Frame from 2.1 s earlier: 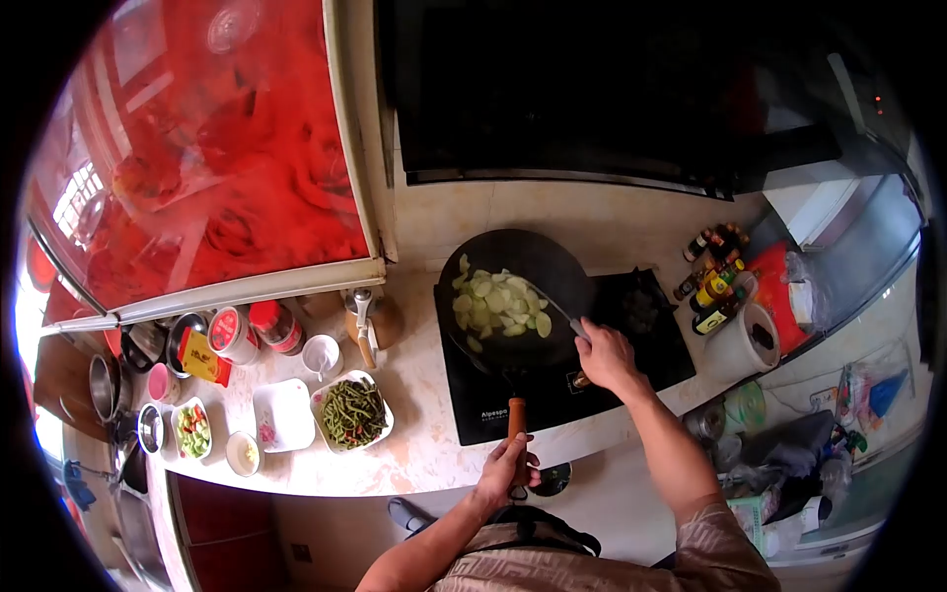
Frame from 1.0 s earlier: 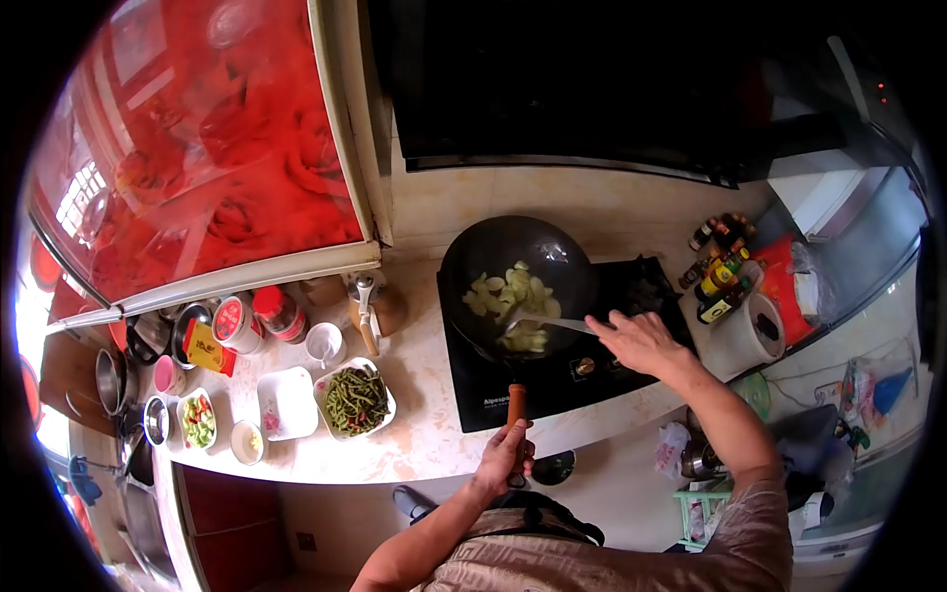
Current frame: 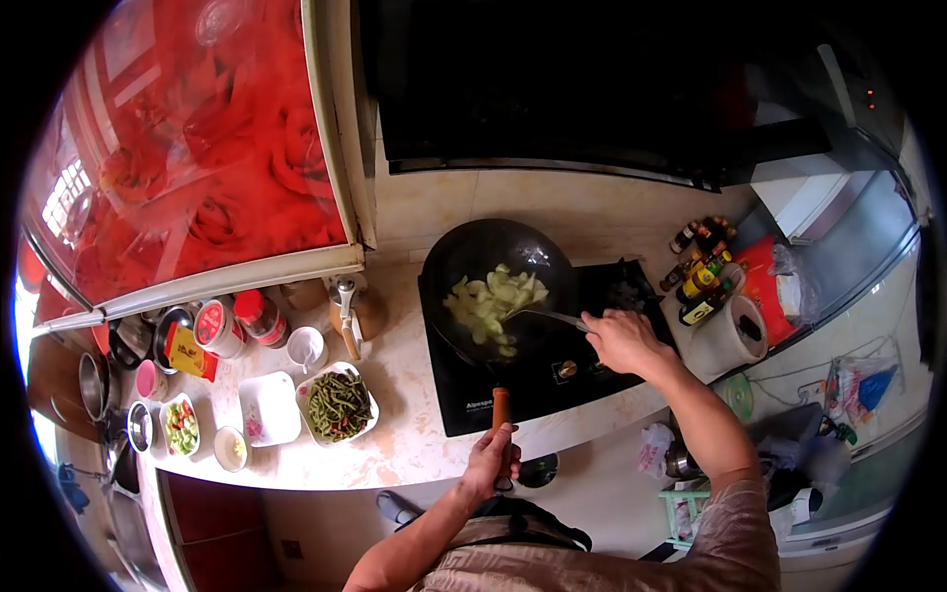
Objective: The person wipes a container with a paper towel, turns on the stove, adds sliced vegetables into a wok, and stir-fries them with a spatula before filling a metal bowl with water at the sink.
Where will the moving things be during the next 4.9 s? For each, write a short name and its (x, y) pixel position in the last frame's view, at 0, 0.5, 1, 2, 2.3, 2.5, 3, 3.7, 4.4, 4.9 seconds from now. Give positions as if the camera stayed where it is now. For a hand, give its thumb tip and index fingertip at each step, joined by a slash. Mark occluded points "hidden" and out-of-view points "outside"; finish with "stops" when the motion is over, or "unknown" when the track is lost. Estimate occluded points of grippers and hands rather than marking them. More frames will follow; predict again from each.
metal spatula: (543, 314) (533, 300) (520, 299) (517, 303) (538, 326) (531, 336) (535, 331) (528, 301) (524, 291) (520, 320)
sliced pale green vegetables: (496, 305) (492, 294) (479, 297) (479, 285) (489, 300) (489, 308) (490, 309) (491, 276) (482, 308) (474, 309)
right hand: (599, 339)/(594, 322) (581, 329)/(583, 318) (557, 311)/(571, 326) (550, 323)/(556, 339) (561, 366)/(570, 361) (553, 391)/(562, 382) (559, 384)/(568, 384) (563, 339)/(565, 324) (565, 307)/(577, 303) (556, 323)/(569, 337)

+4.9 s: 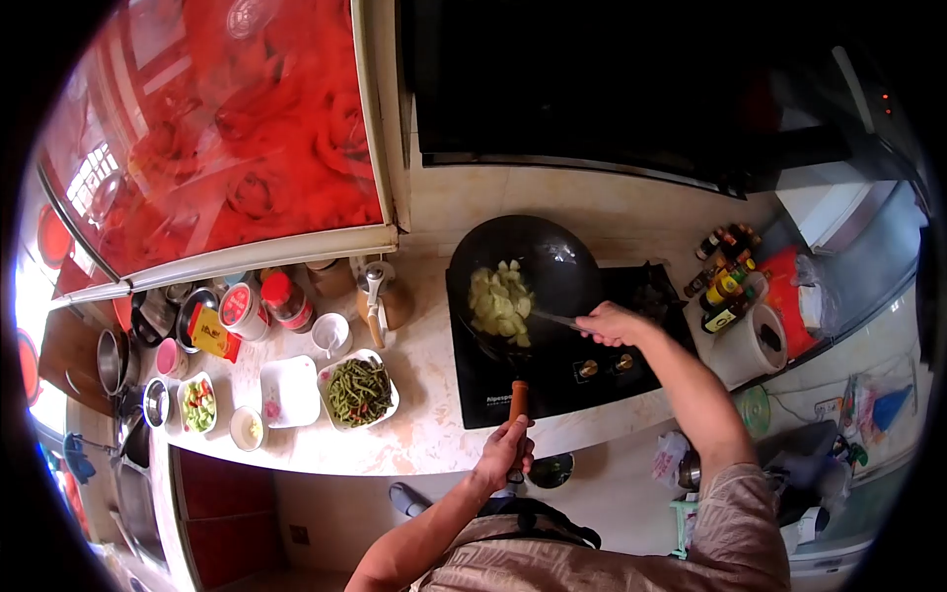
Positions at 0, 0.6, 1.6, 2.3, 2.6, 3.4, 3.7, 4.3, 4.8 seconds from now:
metal spatula: (545, 315) (581, 285) (590, 319) (568, 281) (562, 298) (537, 316) (550, 280) (546, 337) (552, 292)
sliced pale green vegetables: (500, 302) (509, 301) (510, 301) (502, 301) (508, 300) (496, 303) (503, 282) (511, 292) (515, 288)
right hand: (580, 320)/(592, 334) (620, 309)/(633, 311) (622, 314)/(637, 320) (615, 306)/(625, 306) (600, 304)/(615, 315) (574, 320)/(584, 336) (586, 308)/(598, 310) (581, 368)/(580, 348) (562, 315)/(566, 296)

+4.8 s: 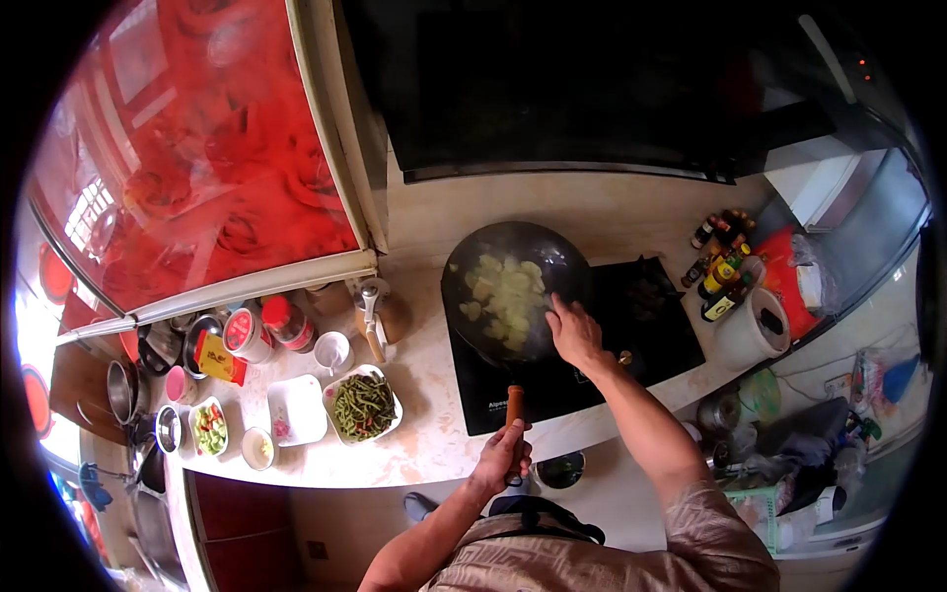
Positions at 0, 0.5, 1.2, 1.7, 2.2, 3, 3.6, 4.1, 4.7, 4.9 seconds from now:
metal spatula: (542, 296) (518, 294) (553, 333) (533, 337) (530, 308) (541, 282) (530, 305) (543, 321) (526, 291) (540, 313)
sliced pale green vegetables: (505, 295) (514, 299) (518, 293) (510, 285) (516, 282) (496, 300) (487, 300) (488, 320) (501, 307) (505, 314)
right hand: (552, 318)/(555, 299) (563, 323)/(557, 305) (594, 363)/(591, 347) (574, 377)/(573, 357) (558, 348)/(556, 333) (585, 301)/(596, 302) (566, 316)/(575, 327) (604, 356)/(606, 344) (562, 327)/(564, 310) (577, 341)/(574, 320)

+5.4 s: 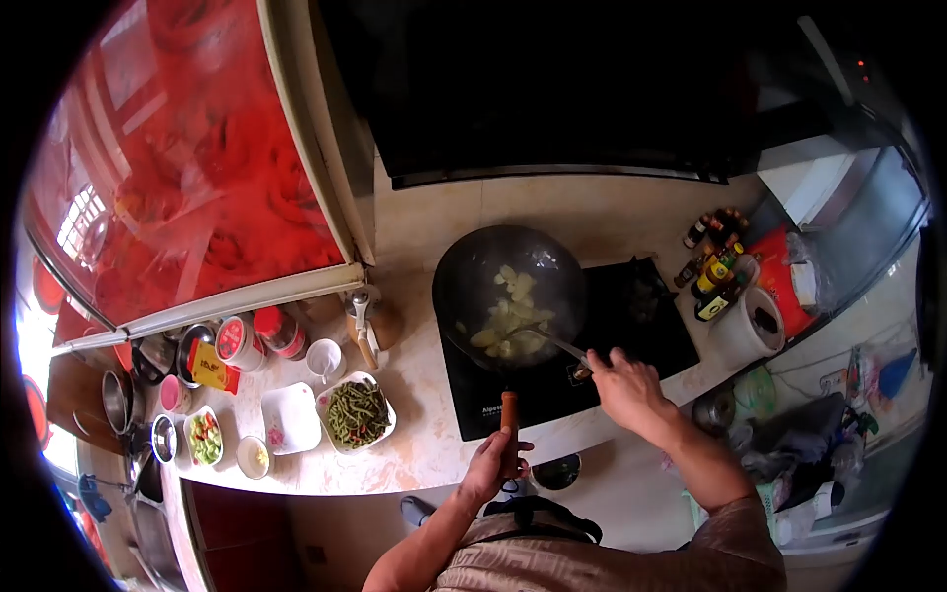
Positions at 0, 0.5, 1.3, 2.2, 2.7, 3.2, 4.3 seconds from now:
metal spatula: (549, 337) (542, 315) (552, 307) (521, 304) (533, 279) (560, 343) (517, 347)
black wok with wooden handle: (509, 297) (507, 297) (503, 299) (503, 299) (504, 298) (503, 297) (475, 306)
sliced pale green vegetables: (511, 323) (507, 317) (498, 304) (479, 296) (493, 312) (504, 319) (485, 298)
left hand: (505, 429)/(519, 431) (512, 430)/(523, 432) (514, 432)/(525, 433) (511, 432)/(521, 434) (503, 433)/(516, 436) (507, 429)/(520, 430) (494, 446)/(521, 440)
right hand: (602, 375)/(594, 349) (585, 349)/(582, 328) (582, 313)/(593, 325) (552, 319)/(560, 328) (566, 325)/(572, 310) (617, 381)/(606, 353) (582, 368)/(580, 362)

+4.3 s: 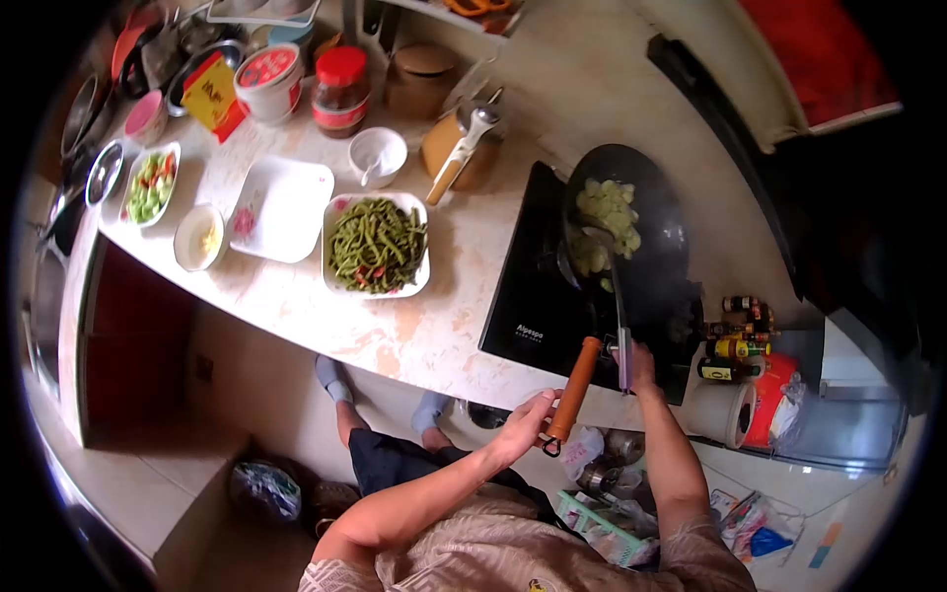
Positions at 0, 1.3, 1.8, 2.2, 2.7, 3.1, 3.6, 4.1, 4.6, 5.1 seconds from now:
metal spatula: (616, 289) (616, 289) (677, 322) (688, 269) (660, 244) (699, 300) (667, 259) (700, 282) (712, 282) (658, 250)
black wok with wooden handle: (626, 229) (596, 238) (641, 232) (656, 246) (661, 249) stops
sliced pale green vegetables: (604, 223) (604, 223) (604, 223) (615, 224) (599, 208) (602, 251) (605, 210) (597, 240) (599, 250) (600, 209)
left hand: (549, 391)/(566, 395) (578, 397)/(569, 359) (604, 382)/(594, 366) (607, 384)/(598, 379) stops
right hand: (623, 348)/(621, 340) (642, 335)/(637, 336) (689, 398)/(701, 369) (704, 330)/(707, 315) (683, 287)/(685, 297) (723, 330)/(728, 336) (686, 303)/(686, 311) (717, 314)/(719, 315) (734, 323)/(737, 328) (679, 302)/(679, 313)

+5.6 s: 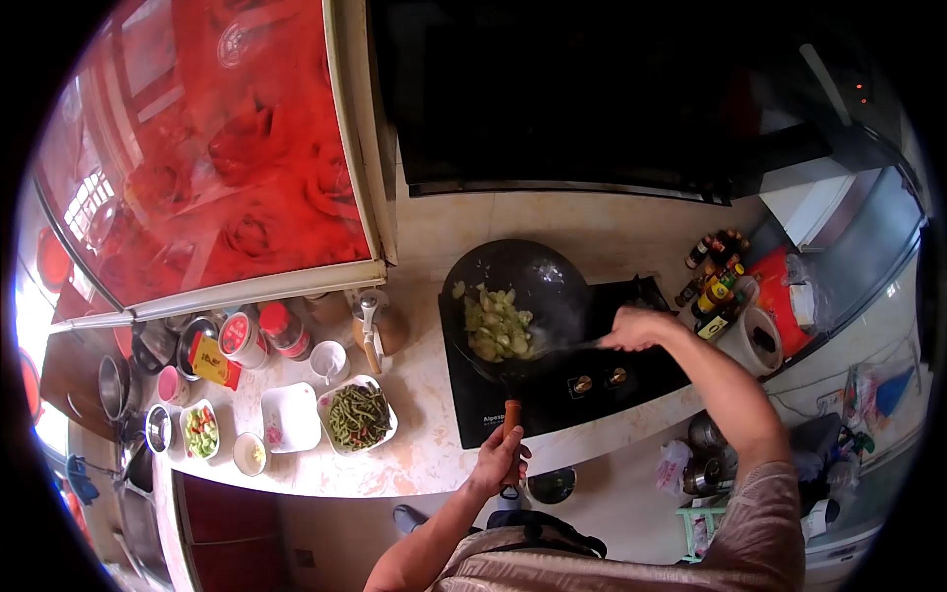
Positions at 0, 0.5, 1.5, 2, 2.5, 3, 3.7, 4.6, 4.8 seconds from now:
metal spatula: (568, 348) (539, 301) (580, 318) (536, 304) (546, 344) (534, 306) (522, 305) (582, 346) (551, 351)
sliced pale green vegetables: (497, 324) (500, 299) (500, 324) (490, 306) (494, 317) (494, 311) (503, 323) (521, 327) (513, 319)
right hand: (599, 343)/(617, 347) (571, 323)/(582, 328) (611, 323)/(626, 324) (572, 323)/(584, 321) (583, 340)/(596, 349) (576, 328)/(587, 325) (570, 322)/(569, 314) (635, 372)/(630, 356) (600, 379)/(597, 363)

